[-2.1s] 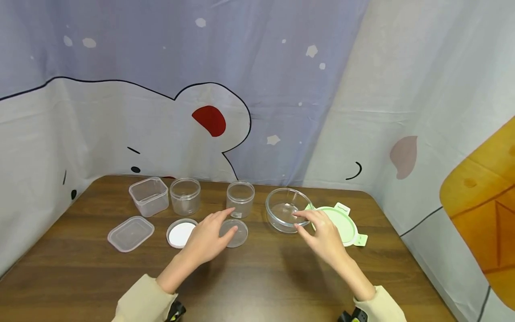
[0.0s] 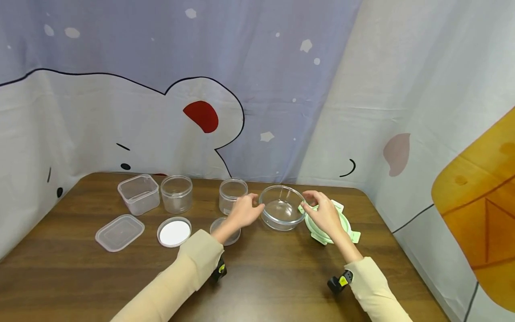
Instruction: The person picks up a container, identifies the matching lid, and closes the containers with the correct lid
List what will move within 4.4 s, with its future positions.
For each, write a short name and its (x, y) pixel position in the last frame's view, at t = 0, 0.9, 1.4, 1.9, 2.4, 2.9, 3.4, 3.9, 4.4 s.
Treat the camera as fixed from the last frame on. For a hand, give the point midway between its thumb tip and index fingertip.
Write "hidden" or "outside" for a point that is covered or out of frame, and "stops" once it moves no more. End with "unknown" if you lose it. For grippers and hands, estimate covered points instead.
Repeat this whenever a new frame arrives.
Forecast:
round clear glass bowl: (282, 207) (282, 208) (281, 212) (281, 220) (282, 226) stops
left hand: (261, 199) (262, 200) (261, 204) (260, 212) (260, 217) (260, 216) stops
right hand: (301, 198) (302, 202) (302, 205) (303, 213) (304, 217) (306, 216) (314, 211) (327, 209) (339, 211)

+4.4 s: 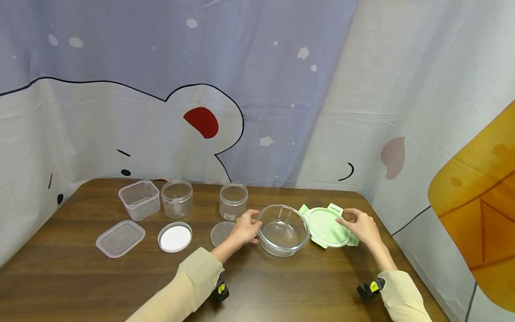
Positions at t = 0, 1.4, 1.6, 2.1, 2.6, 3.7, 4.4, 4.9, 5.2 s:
light green lid with locking flaps: (327, 226) (327, 227) (327, 227) (328, 227) (322, 227) (322, 215) (318, 205) (315, 201) (311, 202)
right hand: (338, 214) (352, 233) (351, 236) (350, 237) (345, 231) (348, 212) (344, 203) (339, 196) (331, 197)

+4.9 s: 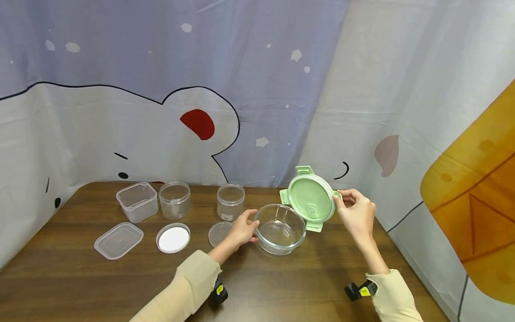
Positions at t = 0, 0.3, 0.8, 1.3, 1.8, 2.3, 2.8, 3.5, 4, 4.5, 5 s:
light green lid with locking flaps: (311, 199) (306, 199) (296, 203) (286, 208) (283, 213) (280, 219) (280, 222) stops
left hand: (258, 215) (258, 215) (257, 216) (256, 216) (252, 215) (250, 212) (249, 214) (247, 216) (251, 209) (275, 212) (284, 218)
right hand: (334, 193) (326, 194) (312, 205) (295, 220) (283, 231) (279, 241) (275, 246) (271, 251) (289, 220) (284, 224) (293, 217)

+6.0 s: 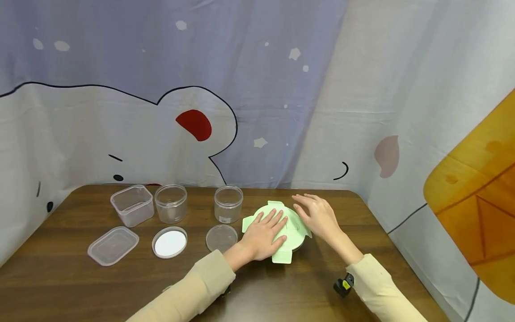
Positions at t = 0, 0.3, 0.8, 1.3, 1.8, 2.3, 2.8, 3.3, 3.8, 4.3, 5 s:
right hand: (292, 201) (288, 198) (281, 201) (278, 203) (277, 204) (277, 205) (278, 205) (278, 206) (279, 205) (286, 205) (300, 216)

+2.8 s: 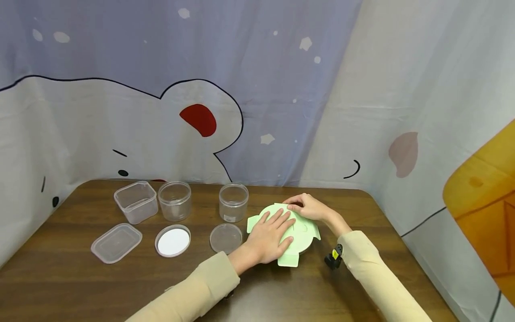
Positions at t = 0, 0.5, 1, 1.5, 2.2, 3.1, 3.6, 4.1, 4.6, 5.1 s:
right hand: (285, 205) (285, 205) (285, 205) (293, 205) (307, 217) (308, 224) stops

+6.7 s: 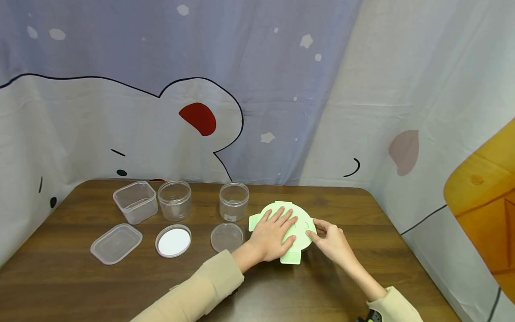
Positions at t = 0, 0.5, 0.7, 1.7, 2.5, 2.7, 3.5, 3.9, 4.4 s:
right hand: (310, 224) (309, 224) (309, 223) (303, 219) (291, 217) (285, 216) (275, 216) stops

